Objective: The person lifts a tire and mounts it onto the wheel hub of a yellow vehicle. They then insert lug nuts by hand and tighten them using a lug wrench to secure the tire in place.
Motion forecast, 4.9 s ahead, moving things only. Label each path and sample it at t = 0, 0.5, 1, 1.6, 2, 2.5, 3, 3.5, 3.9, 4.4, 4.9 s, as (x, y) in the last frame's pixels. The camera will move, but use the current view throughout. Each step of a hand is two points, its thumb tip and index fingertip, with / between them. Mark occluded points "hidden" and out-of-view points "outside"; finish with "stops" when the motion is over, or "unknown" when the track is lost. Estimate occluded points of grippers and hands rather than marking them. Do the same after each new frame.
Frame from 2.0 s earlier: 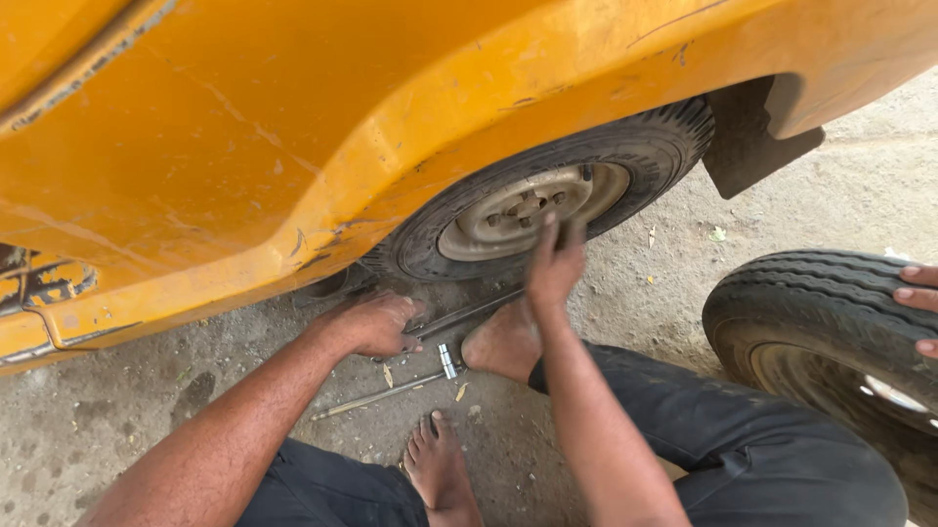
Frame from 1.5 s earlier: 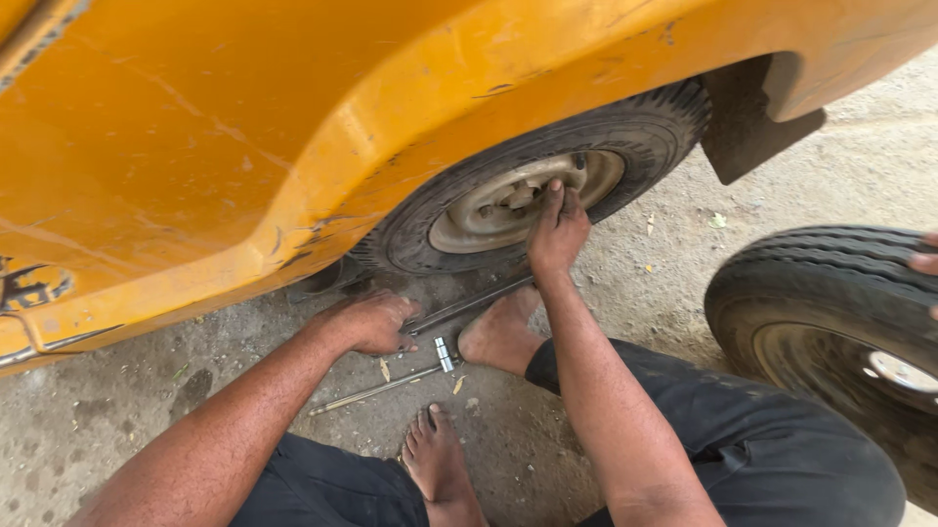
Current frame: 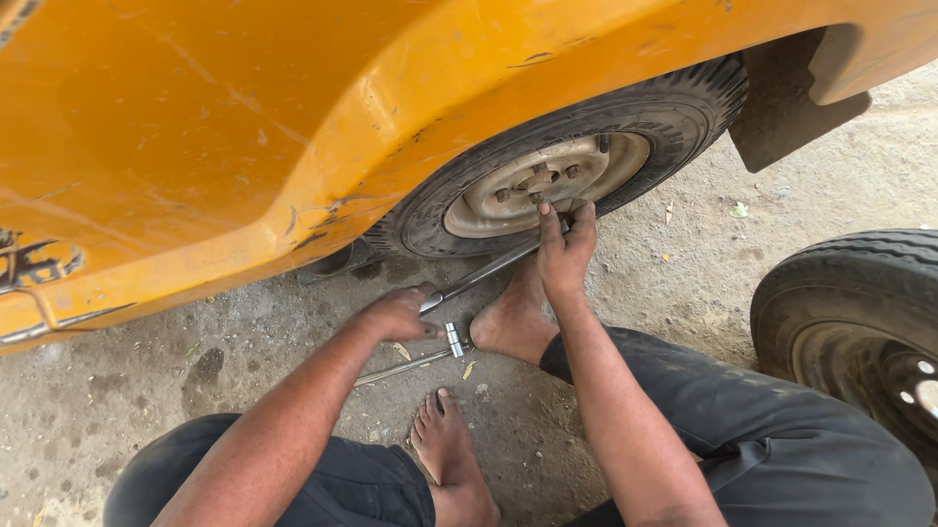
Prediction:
long metal lug wrench: (491, 268) (485, 266) (455, 252) (525, 210) (687, 172) (602, 227) (628, 230) (496, 264) (486, 259) (459, 240) (673, 190)
left hand: (451, 338)/(442, 277) (455, 323)/(430, 277) (393, 293)/(380, 267) (506, 331)/(507, 223) (535, 335)/(552, 255) (492, 308)/(502, 261) (476, 339)/(476, 269) (459, 315)/(443, 298) (446, 305)/(435, 258) (445, 297)/(428, 224) (502, 329)/(521, 242)
right hand: (544, 205)/(553, 210) (539, 196)/(550, 197) (555, 200)/(545, 200) (519, 242)/(546, 216) (574, 211)/(569, 213) (584, 209)/(591, 230) (610, 186)/(614, 214) (547, 205)/(534, 216) (536, 202)/(524, 217) (535, 231)/(567, 206) (642, 190)/(618, 202)

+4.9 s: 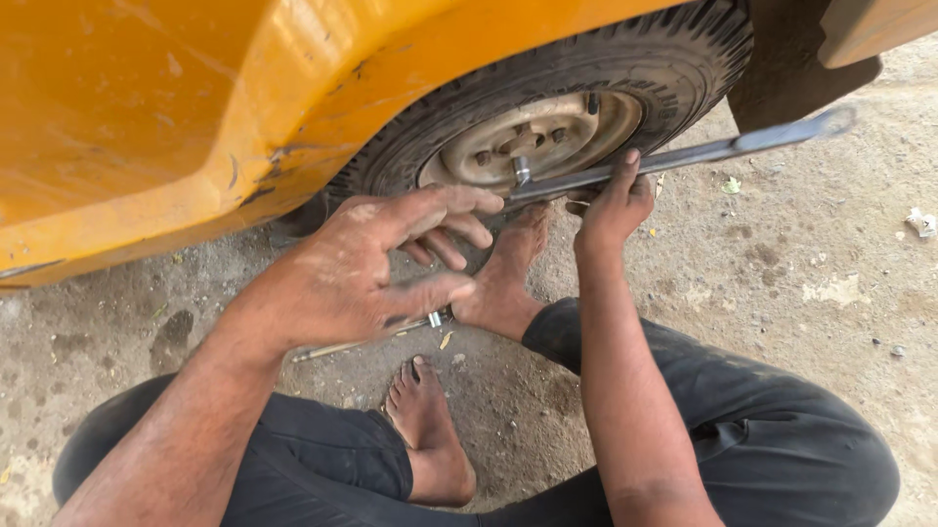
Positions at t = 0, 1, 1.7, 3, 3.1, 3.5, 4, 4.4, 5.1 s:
long metal lug wrench: (667, 160) (567, 228) (465, 227) (587, 198) (589, 199) (619, 209) (469, 228) (468, 234) (418, 207)
left hand: (470, 298)/(495, 205) (461, 305)/(463, 208) (409, 284)/(398, 252) (438, 258)/(441, 218) (436, 251)/(440, 211) (429, 284)/(423, 231) (404, 278)/(395, 257) (406, 277)/(401, 257) (380, 263)/(369, 208)
right hand: (635, 158)/(609, 170) (668, 125)/(632, 169) (521, 169)/(512, 180) (603, 181)/(602, 200) (556, 186)/(576, 182) (631, 143)/(629, 167) (534, 171)/(521, 181) (530, 176)/(514, 183) (516, 184)/(539, 167)

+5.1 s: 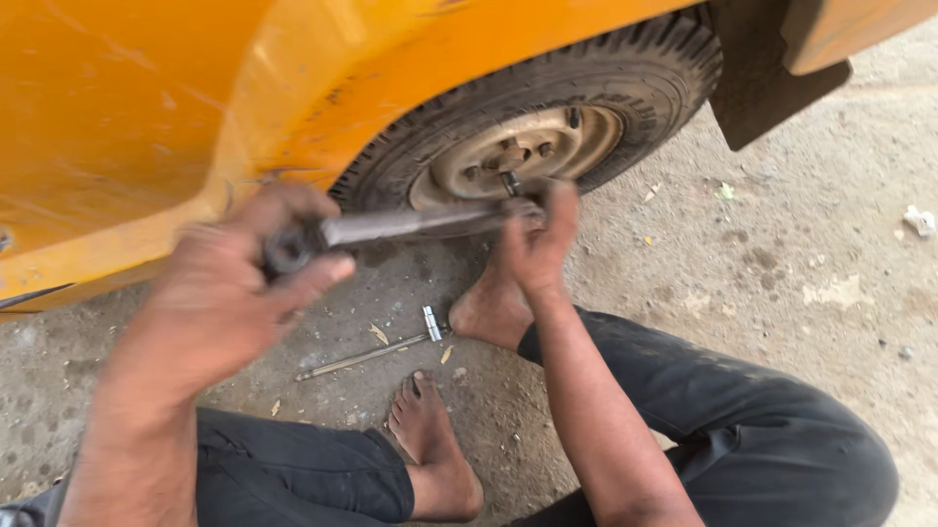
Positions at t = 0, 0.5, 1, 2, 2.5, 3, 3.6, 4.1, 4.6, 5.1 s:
long metal lug wrench: (410, 224) (623, 182) (585, 201) (474, 258) (453, 240) (436, 184) (573, 206) (586, 211) (473, 247) (458, 241)
left hand: (371, 278)/(361, 225) (450, 273)/(454, 209) (454, 266)/(452, 231) (432, 298)/(415, 276) (398, 302)/(378, 284) (398, 287)/(391, 198) (444, 286)/(452, 245) (448, 291)/(447, 255) (424, 302)/(413, 272) (402, 287)/(392, 270)
right hand: (507, 198)/(528, 181) (619, 168)/(605, 181) (511, 224)/(528, 194) (530, 196)/(514, 201) (520, 189)/(504, 210) (466, 227)/(491, 187) (590, 197)/(585, 209) (540, 207)/(558, 192) (527, 184)/(516, 194) (513, 187)/(502, 197)

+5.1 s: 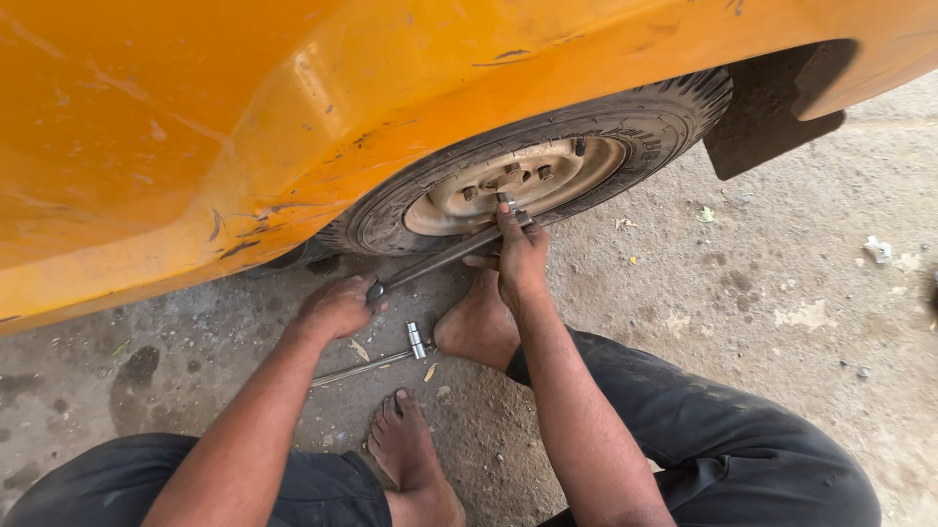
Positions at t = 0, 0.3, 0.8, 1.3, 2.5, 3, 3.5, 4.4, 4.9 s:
long metal lug wrench: (446, 256) (392, 260) (398, 262) (404, 256) (481, 244) (460, 252) (451, 265) (350, 194) (621, 178)
left hand: (385, 302)/(374, 282) (303, 323)/(278, 294) (328, 329)/(289, 267) (356, 320)/(318, 285) (450, 291)/(418, 261) (392, 306)/(372, 288) (376, 318)/(363, 303) (249, 228)/(181, 203) (526, 304)/(538, 246)
right hand: (505, 204)/(492, 213) (514, 201)/(501, 214) (516, 207)/(522, 229) (511, 197)/(495, 205) (542, 188)/(549, 194) (547, 181)/(544, 189) (525, 205)/(521, 212) (486, 186)/(454, 209) (529, 200)/(494, 205)

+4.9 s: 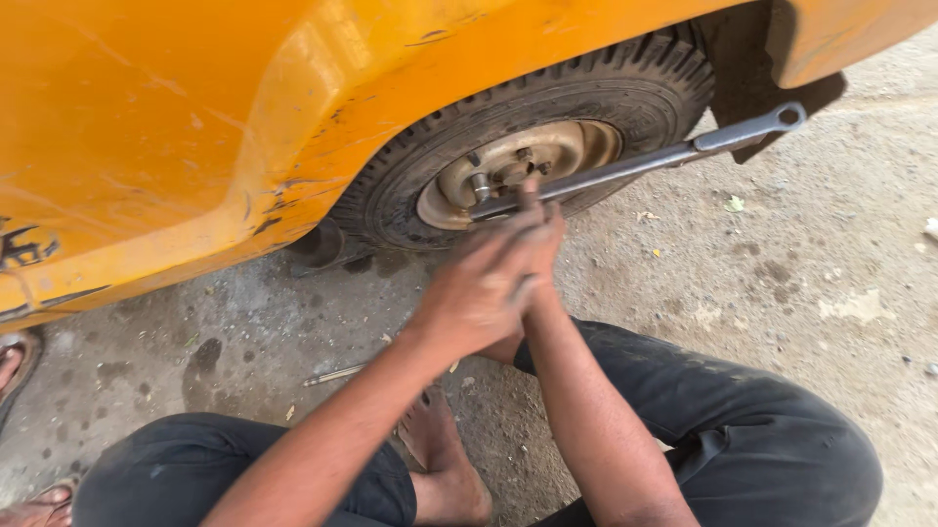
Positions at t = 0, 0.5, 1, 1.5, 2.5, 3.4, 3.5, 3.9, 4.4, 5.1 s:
long metal lug wrench: (633, 165) (544, 211) (562, 235) (455, 259) (419, 253) (653, 110) (635, 116) (608, 172) (547, 222) (472, 270)
left hand: (535, 286)/(543, 228) (446, 331)/(445, 293) (445, 338)/(432, 284) (425, 313)/(411, 295) (366, 315)/(334, 305) (646, 245)/(653, 219) (540, 263)/(553, 239) (459, 216)/(464, 208) (455, 259)/(450, 231) (434, 336)/(426, 319)
right hand: (543, 192)/(511, 200) (535, 201)/(539, 221) (546, 177)/(553, 205) (491, 188)/(477, 195) (475, 185)/(462, 205) (553, 199)/(551, 202) (577, 180)/(584, 175) (613, 162)/(629, 157) (480, 231)/(502, 196) (512, 198)/(507, 198)

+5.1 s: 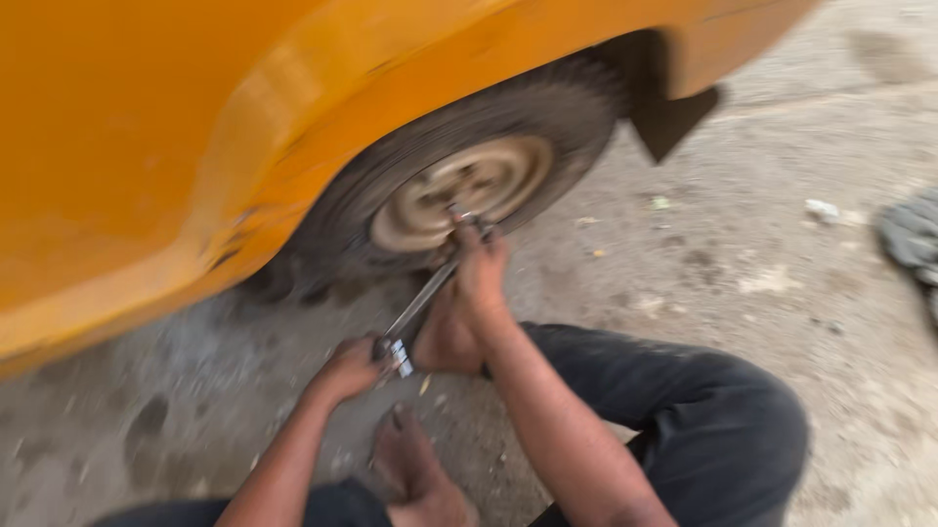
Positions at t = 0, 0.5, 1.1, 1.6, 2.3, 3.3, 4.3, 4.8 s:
long metal lug wrench: (431, 288) (413, 285) (350, 288) (399, 208) (489, 238) (470, 260) (392, 282) (358, 212)
left hand: (401, 359)/(390, 345) (402, 329)/(384, 308) (298, 346)/(271, 339) (418, 165)/(397, 128) (516, 267)/(535, 251) (441, 373)/(404, 304) (345, 348)/(320, 344) (393, 203)/(352, 113)
right hand: (462, 215)/(457, 215) (431, 217)/(438, 220) (426, 207)/(412, 225) (449, 208)/(408, 238) (427, 257)/(431, 267) (502, 173)/(511, 176) (436, 206)/(438, 215) (454, 214)/(445, 220)

